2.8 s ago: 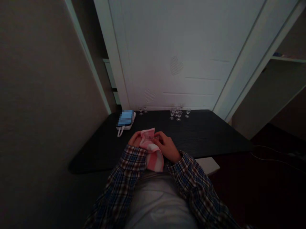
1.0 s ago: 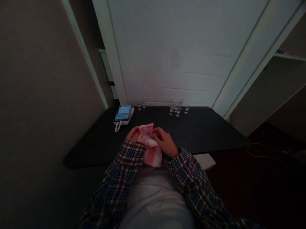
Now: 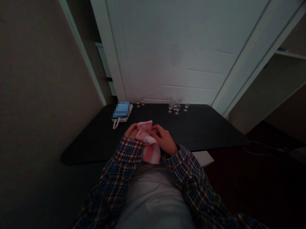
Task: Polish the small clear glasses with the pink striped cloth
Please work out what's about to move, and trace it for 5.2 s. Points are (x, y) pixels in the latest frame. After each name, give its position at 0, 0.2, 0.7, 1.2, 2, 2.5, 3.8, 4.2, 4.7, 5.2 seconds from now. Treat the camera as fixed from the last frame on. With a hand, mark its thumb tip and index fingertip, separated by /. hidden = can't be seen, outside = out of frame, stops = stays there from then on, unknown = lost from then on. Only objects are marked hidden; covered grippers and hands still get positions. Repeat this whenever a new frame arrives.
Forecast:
right hand: (151, 133)/(150, 132) (150, 133)/(150, 132) (151, 132)/(150, 132) (151, 131)/(150, 132) (152, 130)/(151, 132) (154, 129)/(152, 133) (152, 131)/(151, 128) (152, 133)/(152, 126) (153, 131)/(153, 126) (155, 128)/(153, 128)

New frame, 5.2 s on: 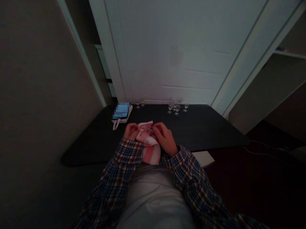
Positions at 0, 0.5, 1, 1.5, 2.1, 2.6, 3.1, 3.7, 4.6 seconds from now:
left hand: (141, 130)/(138, 128) (146, 137)/(142, 123) (152, 137)/(149, 125) (153, 135)/(152, 127) stops

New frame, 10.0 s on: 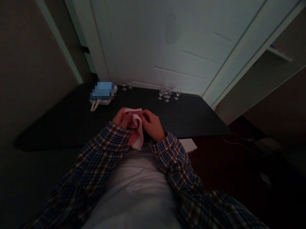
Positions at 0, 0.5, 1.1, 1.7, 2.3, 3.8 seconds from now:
left hand: (132, 113)/(137, 111) (134, 114)/(136, 112) (136, 118)/(133, 111) (134, 116)/(132, 111) (135, 119)/(131, 110) (137, 118)/(134, 112)

